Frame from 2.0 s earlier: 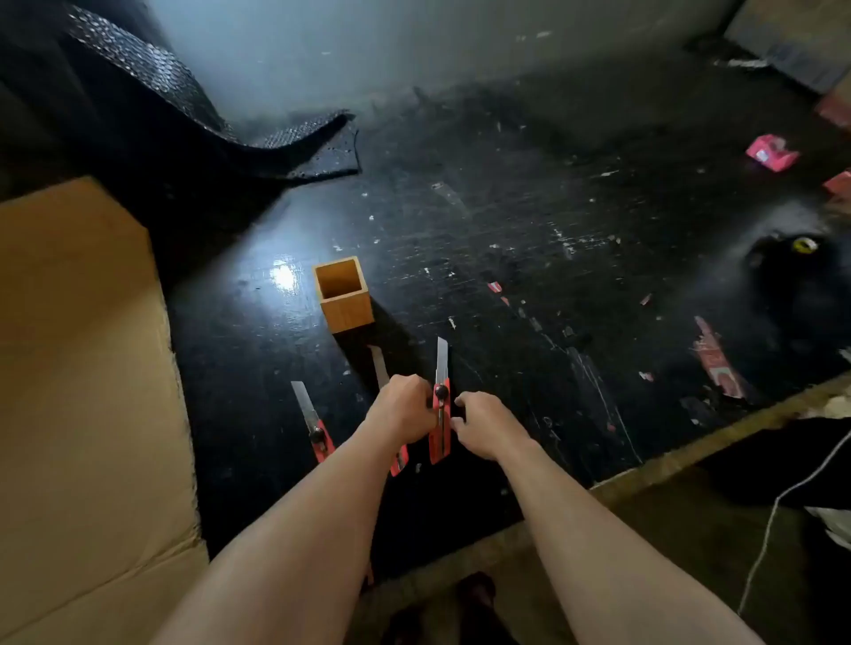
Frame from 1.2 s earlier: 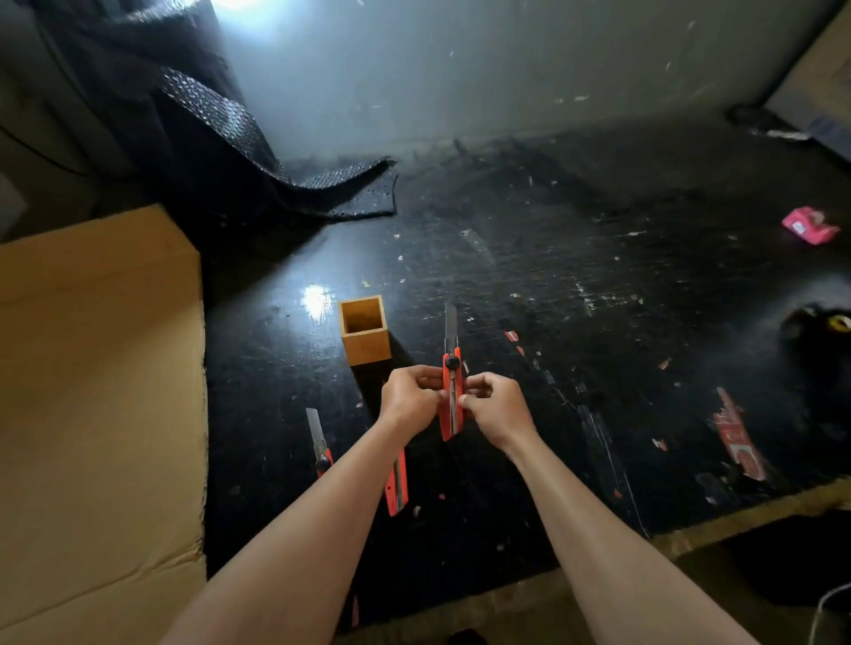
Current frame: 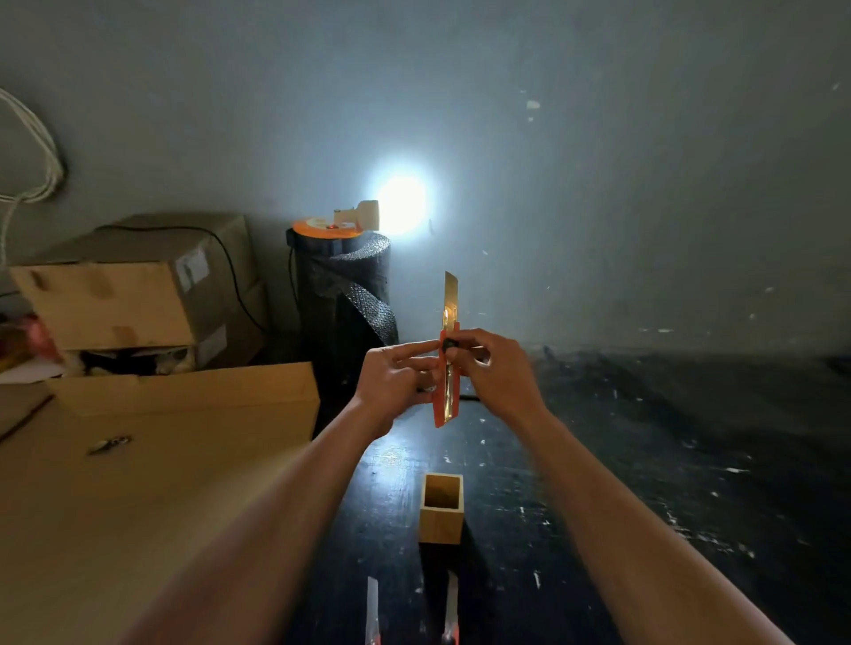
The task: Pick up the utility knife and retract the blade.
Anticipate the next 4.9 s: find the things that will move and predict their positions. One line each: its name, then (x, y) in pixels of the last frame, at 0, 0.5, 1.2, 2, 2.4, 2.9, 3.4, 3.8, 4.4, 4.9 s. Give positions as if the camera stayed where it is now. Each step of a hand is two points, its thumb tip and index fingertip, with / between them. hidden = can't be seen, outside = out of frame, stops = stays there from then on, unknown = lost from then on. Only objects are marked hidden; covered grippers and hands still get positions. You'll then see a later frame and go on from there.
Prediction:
left hand: (433, 381)/(441, 350) (436, 381)/(444, 351) (442, 367)/(446, 347) (442, 360)/(441, 339) (441, 366)/(441, 345) (438, 366)/(440, 345) (445, 370)/(445, 348) (439, 366)/(438, 341) stops
right hand: (453, 346)/(445, 337) (450, 374)/(448, 359) (450, 387)/(444, 370) (443, 384)/(442, 363) (446, 389)/(439, 370) (446, 397)/(436, 375) (449, 402)/(441, 382) (443, 409)/(443, 388) (438, 415)/(441, 391) (445, 417)/(440, 392)

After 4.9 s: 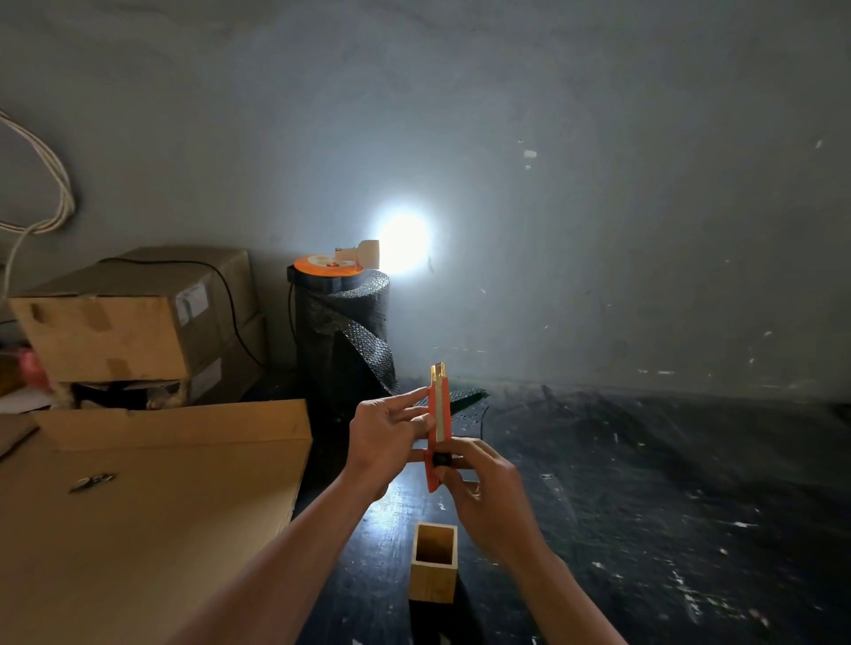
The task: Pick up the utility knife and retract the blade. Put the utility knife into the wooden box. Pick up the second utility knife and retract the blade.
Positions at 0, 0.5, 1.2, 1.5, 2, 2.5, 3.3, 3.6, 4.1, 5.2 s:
red utility knife: (437, 428) (433, 459) (445, 500) (442, 526) (443, 532) stops
red utility knife: outside outside outside outside outside outside outside outside (433, 523) (429, 418)
left hand: (430, 416)/(427, 391) (426, 454)/(428, 427) (442, 553)/(415, 503) (444, 563)/(418, 521) (440, 563)/(428, 527) (429, 618)/(417, 584) outside outside (423, 530)/(434, 491) (427, 417)/(433, 382)
right hand: (437, 471)/(433, 444) (438, 463)/(446, 436) (449, 482)/(450, 476) (445, 511)/(444, 508) (452, 519)/(450, 510) (469, 594)/(475, 573) outside outside (444, 525)/(449, 499) (434, 444)/(428, 425)

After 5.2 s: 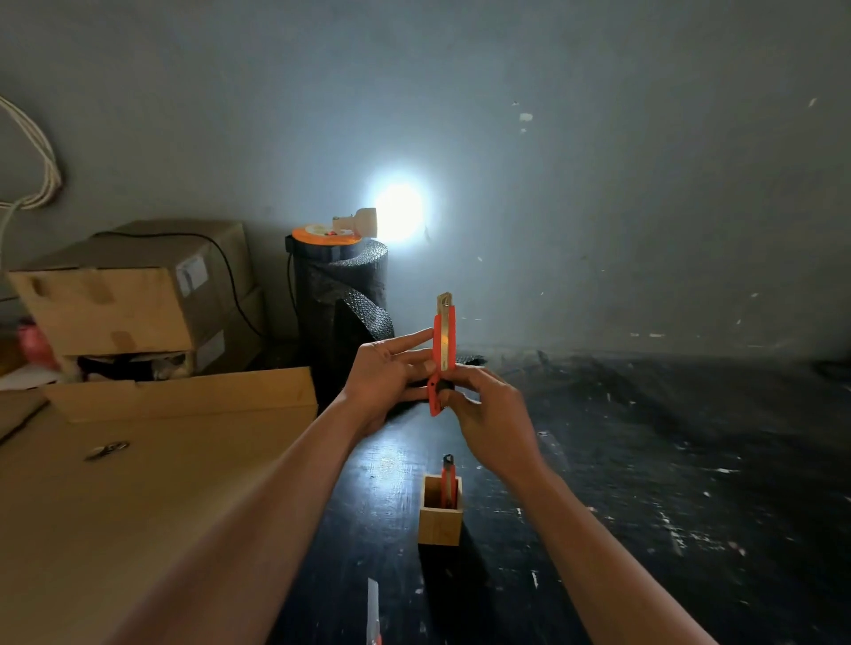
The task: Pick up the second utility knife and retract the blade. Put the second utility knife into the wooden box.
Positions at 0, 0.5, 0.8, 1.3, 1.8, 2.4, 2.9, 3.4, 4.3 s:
red utility knife: (444, 354) (447, 350) (449, 350) (445, 352) (444, 381) (445, 442) (435, 480) (437, 478) (439, 486)
red utility knife: (374, 625) (374, 625) (374, 625) (374, 625) (374, 625) (374, 625) (374, 625) (374, 625) outside
left hand: (435, 367)/(439, 335) (438, 365)/(442, 330) (440, 364)/(444, 330) (436, 367)/(440, 332) (429, 398)/(439, 362) (433, 494)/(419, 462) (435, 513)/(422, 485) (433, 510)/(422, 487) outside
right hand: (443, 391)/(437, 374) (441, 391)/(447, 369) (442, 390)/(451, 368) (446, 395)/(445, 373) (451, 367)/(461, 349) (446, 422)/(450, 418) (444, 473)/(440, 471) (450, 472)/(445, 465) outside

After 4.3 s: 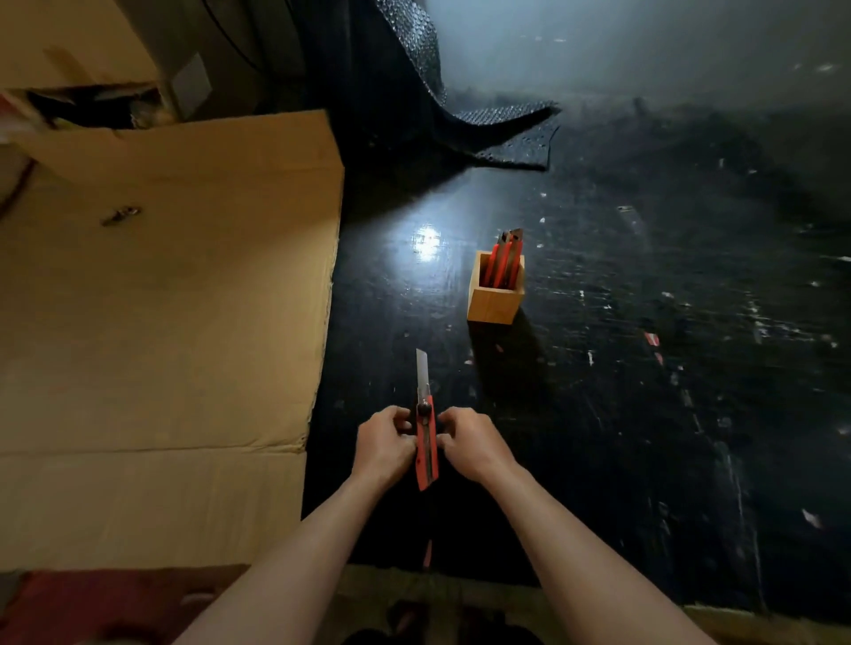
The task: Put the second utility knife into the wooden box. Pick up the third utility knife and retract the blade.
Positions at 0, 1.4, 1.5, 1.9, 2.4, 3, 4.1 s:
red utility knife: (425, 428) (600, 95) (608, 82) (609, 59) (631, 12) outside (619, 87)
left hand: (425, 438)/(416, 416) (523, 187)/(541, 122) (526, 182)/(549, 114) (527, 151)/(550, 77) (530, 116)/(544, 42) (536, 101)/(547, 25) (530, 177)/(554, 109)
right hand: (437, 432)/(435, 418) (561, 92)/(561, 67) (567, 81)/(567, 61) (556, 118)/(560, 91) (553, 151)/(561, 111) (551, 128)/(575, 95) (578, 91)/(595, 50)

